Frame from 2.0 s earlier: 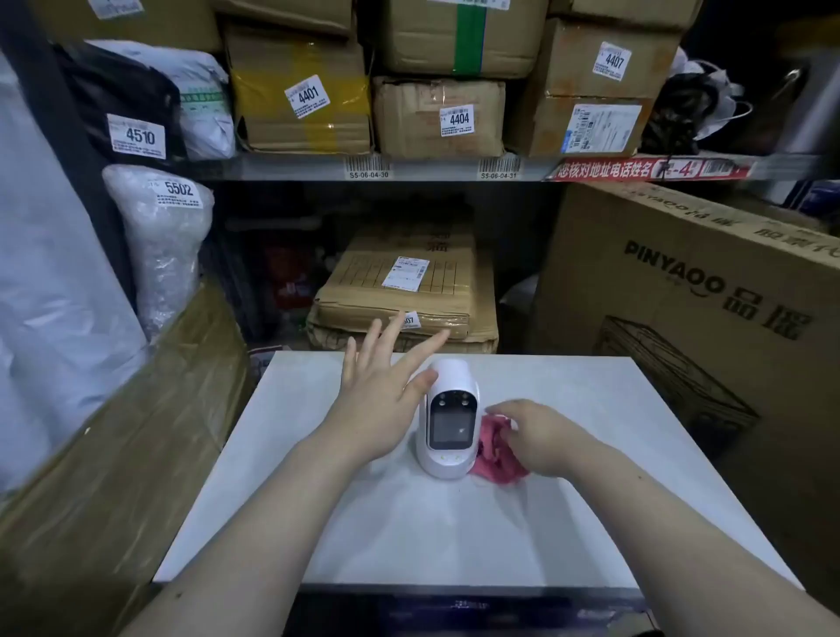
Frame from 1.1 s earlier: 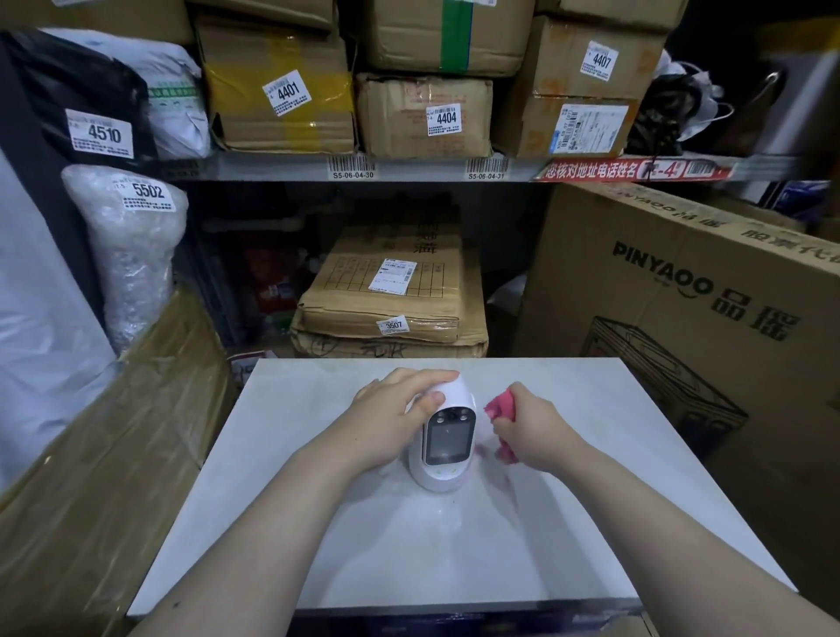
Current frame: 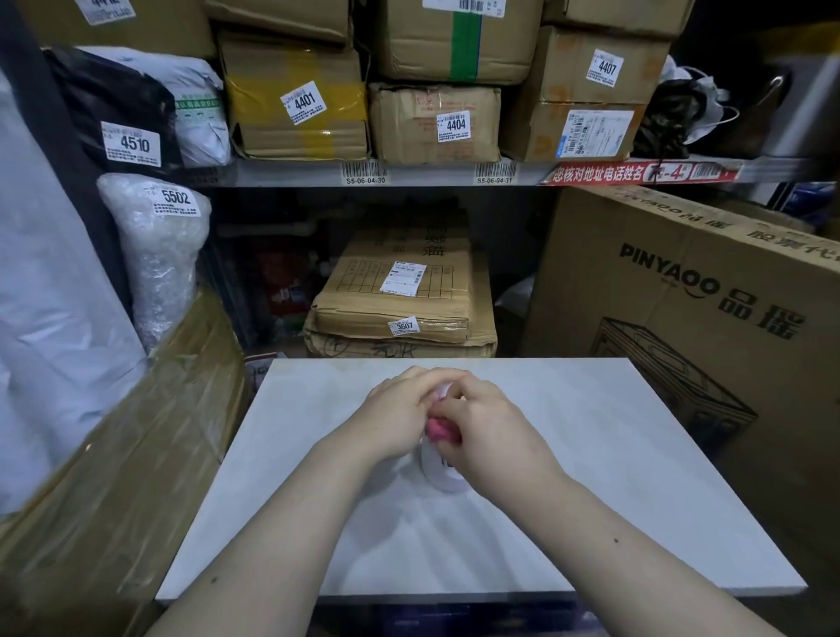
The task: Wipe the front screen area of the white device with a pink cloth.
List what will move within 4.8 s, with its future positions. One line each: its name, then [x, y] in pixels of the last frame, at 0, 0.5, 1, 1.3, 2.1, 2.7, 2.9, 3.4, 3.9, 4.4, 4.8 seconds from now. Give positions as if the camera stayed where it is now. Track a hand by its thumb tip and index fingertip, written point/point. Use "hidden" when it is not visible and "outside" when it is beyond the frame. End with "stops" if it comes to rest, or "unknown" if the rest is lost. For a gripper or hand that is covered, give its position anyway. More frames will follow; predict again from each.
white camera device with black screen: [444, 436] [456, 434] [451, 435] [448, 435] [454, 436] [430, 393] stops
pink cloth: [442, 428] [507, 415] [461, 422] [446, 435] [504, 432] [464, 372] [455, 367] [461, 367] [460, 382] [441, 389] [466, 387]
left hand: [433, 389]/[475, 371] [444, 389]/[470, 374] [450, 389]/[475, 378] [443, 390]/[472, 377] [457, 434]/[473, 378] [433, 367]/[439, 333] [419, 355]/[441, 332] [416, 363]/[440, 336] stops
right hand: [435, 422]/[429, 418] [511, 397]/[496, 407] [457, 439]/[440, 420] [442, 445]/[433, 437] [503, 407]/[492, 406] [469, 351]/[450, 348] [457, 348]/[438, 343] [465, 357]/[448, 349] [459, 374]/[457, 362] [437, 391]/[434, 373] [468, 374]/[463, 358]

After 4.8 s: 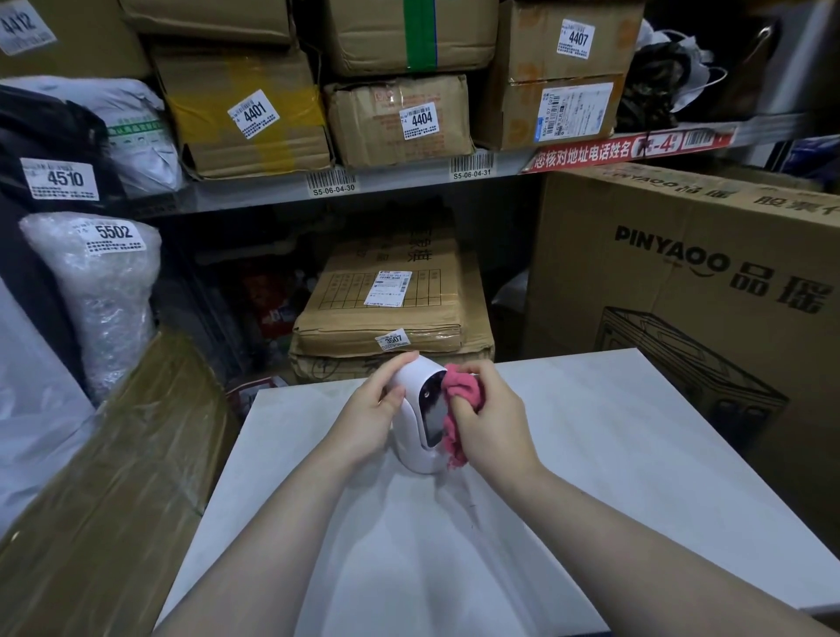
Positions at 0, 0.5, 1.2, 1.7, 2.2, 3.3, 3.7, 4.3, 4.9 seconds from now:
pink cloth: [458, 406] [434, 421] [437, 426] [463, 414] [431, 438] [430, 442] [450, 425] [425, 446] [468, 422]
right hand: [460, 391]/[451, 374] [432, 419]/[420, 403] [430, 417]/[433, 410] [466, 407]/[452, 402] [428, 434]/[423, 425] [424, 441]/[420, 431] [453, 424]/[441, 414] [421, 442]/[420, 438] [472, 411]/[460, 410]

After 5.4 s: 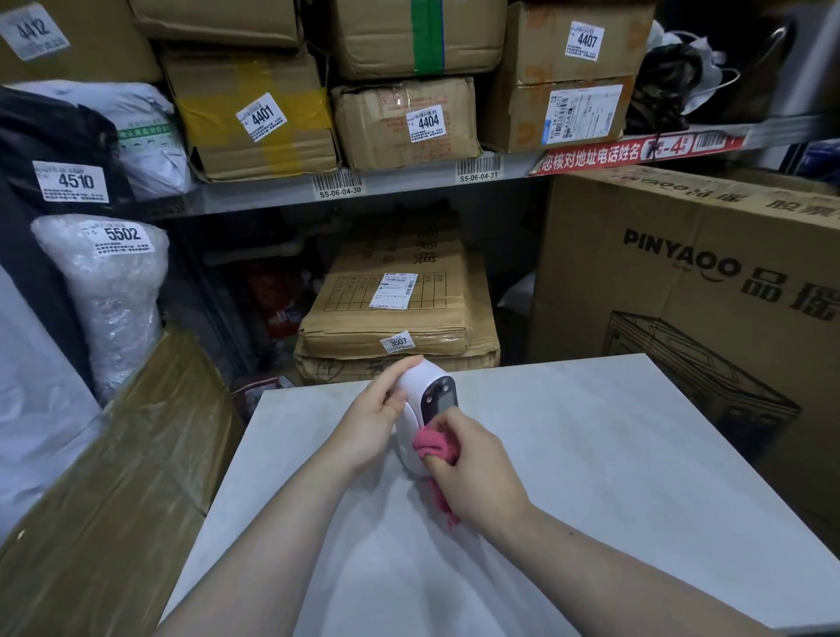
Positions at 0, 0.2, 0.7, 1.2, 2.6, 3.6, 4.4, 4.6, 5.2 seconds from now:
pink cloth: [436, 454] [450, 444] [451, 447] [458, 443] [457, 449] [448, 463] [466, 454] [448, 467] [472, 455]
right hand: [436, 447]/[429, 444] [456, 444]/[442, 441] [454, 433]/[451, 433] [463, 437]/[452, 435] [458, 437]/[456, 439] [446, 451]/[446, 449] [473, 436]/[462, 443] [450, 449]/[453, 453] [476, 442]/[459, 452]

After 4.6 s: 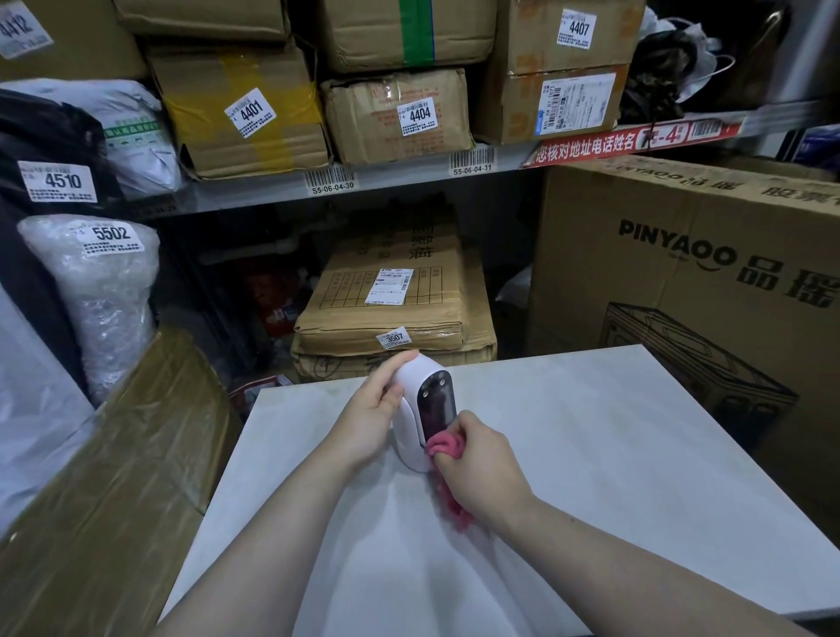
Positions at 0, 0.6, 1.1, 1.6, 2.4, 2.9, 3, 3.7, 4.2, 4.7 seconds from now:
pink cloth: [445, 461] [469, 449] [441, 482] [445, 473] [435, 501] [464, 475] [469, 465] [438, 502] [469, 467] [433, 501]
right hand: [447, 443]/[450, 448] [473, 436]/[456, 446] [442, 463]/[437, 465] [443, 461]/[436, 462] [435, 476]/[440, 476] [464, 450]/[457, 458] [474, 441]/[459, 446] [445, 476]/[448, 494] [484, 446]/[459, 458] [434, 474]/[429, 502]

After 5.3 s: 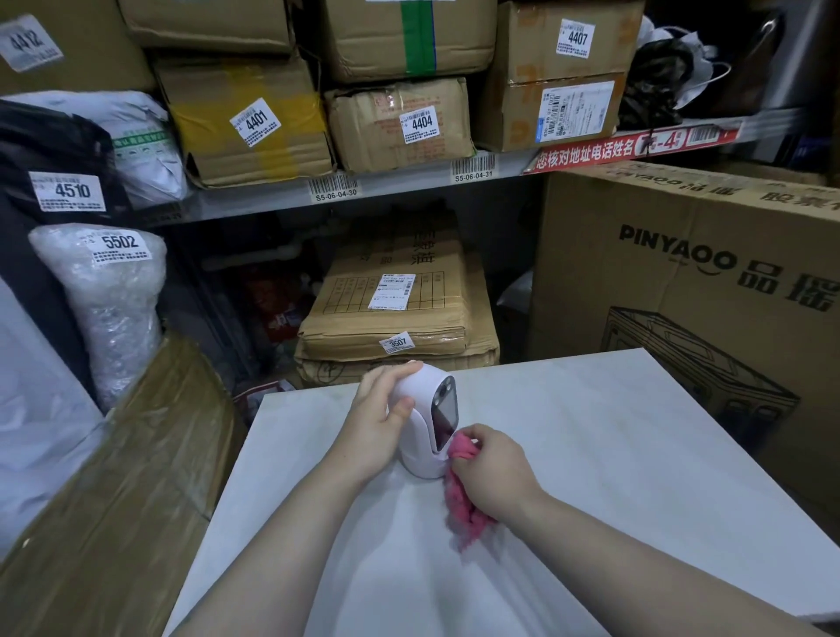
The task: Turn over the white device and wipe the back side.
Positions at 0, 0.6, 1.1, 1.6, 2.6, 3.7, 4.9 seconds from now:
pink cloth: [462, 487] [467, 468] [470, 455] [467, 413] [468, 399] [465, 402] [462, 421]
left hand: [408, 396]/[424, 365] [423, 398]/[430, 366] [435, 400]/[426, 370] [398, 386]/[421, 368] [394, 386]/[420, 366] [397, 387]/[423, 364] [404, 382]/[423, 364]
right hand: [472, 452]/[453, 457] [460, 447]/[448, 454] [466, 420]/[460, 411] [466, 369]/[463, 384] [468, 370]/[451, 374] [460, 378]/[457, 388] [457, 388]/[454, 393]

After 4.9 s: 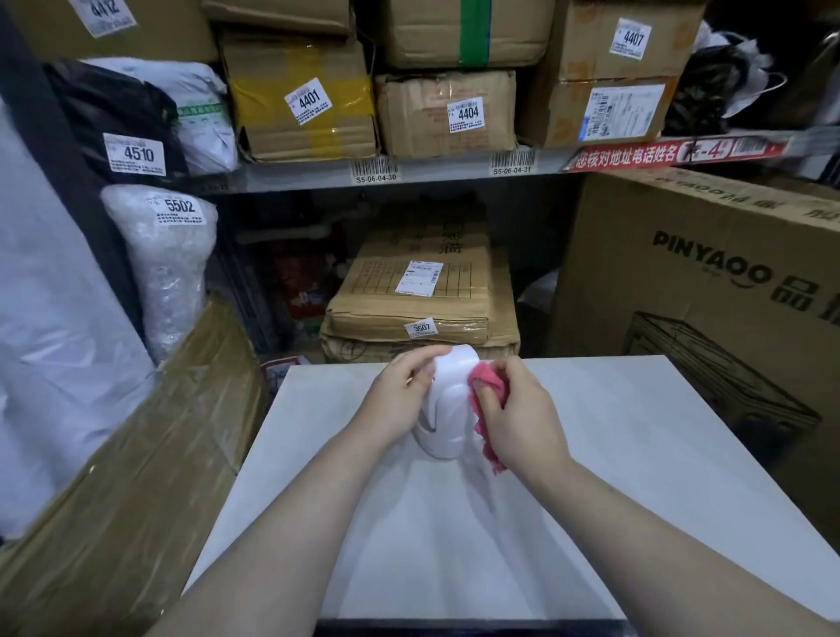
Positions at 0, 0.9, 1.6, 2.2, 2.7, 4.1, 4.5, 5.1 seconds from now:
pink cloth: [486, 405] [493, 413] [436, 400] [488, 417] [434, 409] [462, 408] [496, 425] [439, 420]
right hand: [483, 373]/[480, 377] [490, 378]/[482, 389] [434, 403]/[445, 405] [478, 381]/[479, 388] [433, 407]/[445, 409] [462, 405]/[477, 415] [492, 390]/[479, 392] [434, 417]/[452, 424]

